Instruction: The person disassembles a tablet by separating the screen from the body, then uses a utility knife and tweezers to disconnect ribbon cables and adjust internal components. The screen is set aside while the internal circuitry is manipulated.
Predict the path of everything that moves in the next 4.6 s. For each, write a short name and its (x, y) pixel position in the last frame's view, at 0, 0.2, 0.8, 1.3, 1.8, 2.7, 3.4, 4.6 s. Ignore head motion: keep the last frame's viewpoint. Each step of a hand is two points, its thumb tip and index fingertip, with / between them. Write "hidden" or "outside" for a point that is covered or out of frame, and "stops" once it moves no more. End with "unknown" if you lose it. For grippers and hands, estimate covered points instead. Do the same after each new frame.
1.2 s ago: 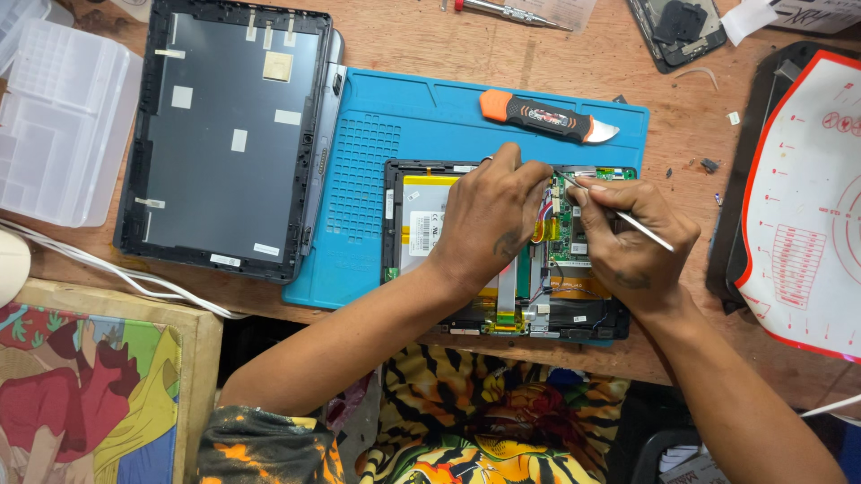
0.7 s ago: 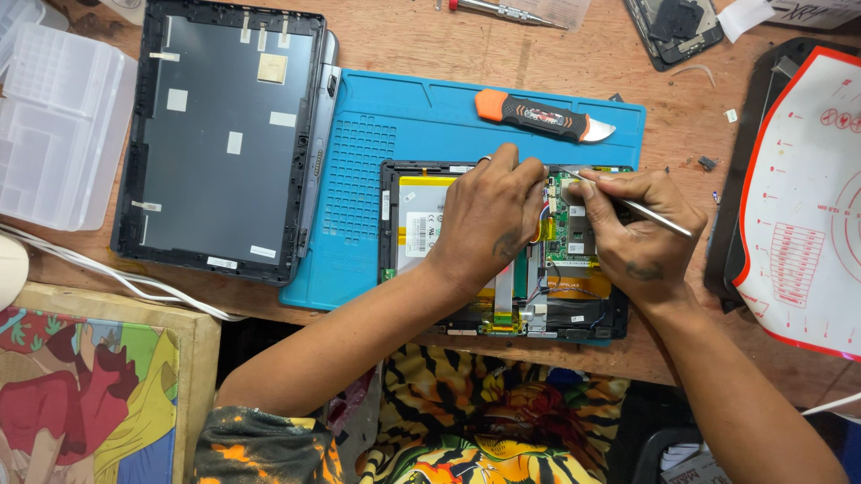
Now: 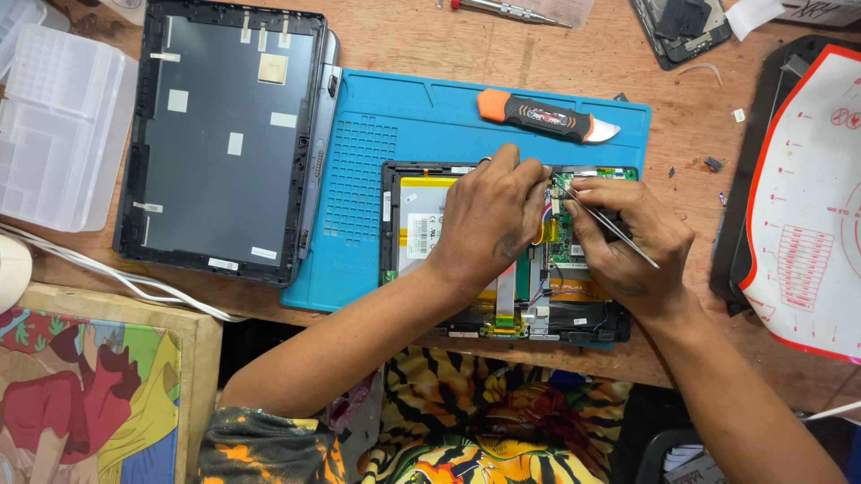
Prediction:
silver metal tweezers: (609, 226) (611, 226) (618, 216) (618, 217) (648, 199) (633, 199) (621, 200) (622, 197)
left hand: (546, 184)/(540, 177) (545, 184)/(539, 180) (546, 185)/(536, 181) (546, 184)/(537, 180) (554, 180)/(544, 174) (545, 167)/(549, 166) (559, 166)/(549, 155) (540, 173)/(557, 165)
right hand: (567, 202)/(584, 193) (569, 201)/(584, 194) (576, 194)/(589, 192) (580, 192)/(594, 192) (604, 180)/(625, 170) (596, 178)/(600, 157) (581, 184)/(587, 162) (580, 185)/(588, 164)

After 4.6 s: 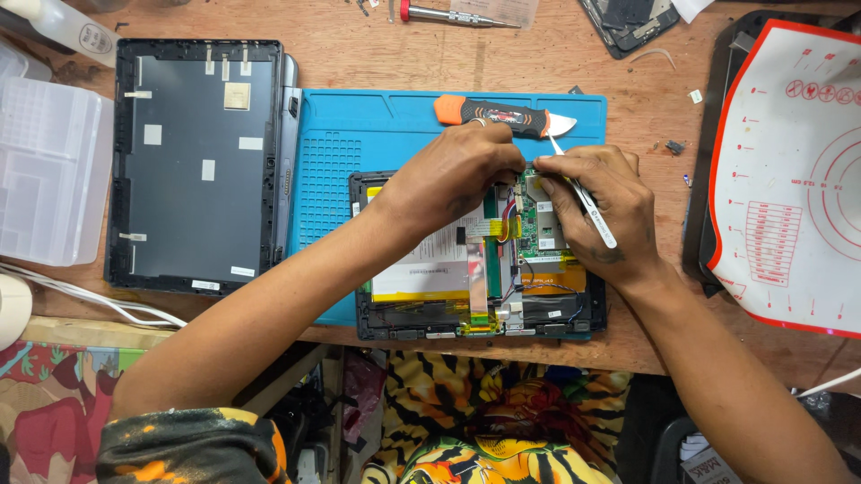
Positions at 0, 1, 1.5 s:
left hand: (503, 176)/(517, 166) (516, 168)/(508, 158) (516, 163)/(506, 155)

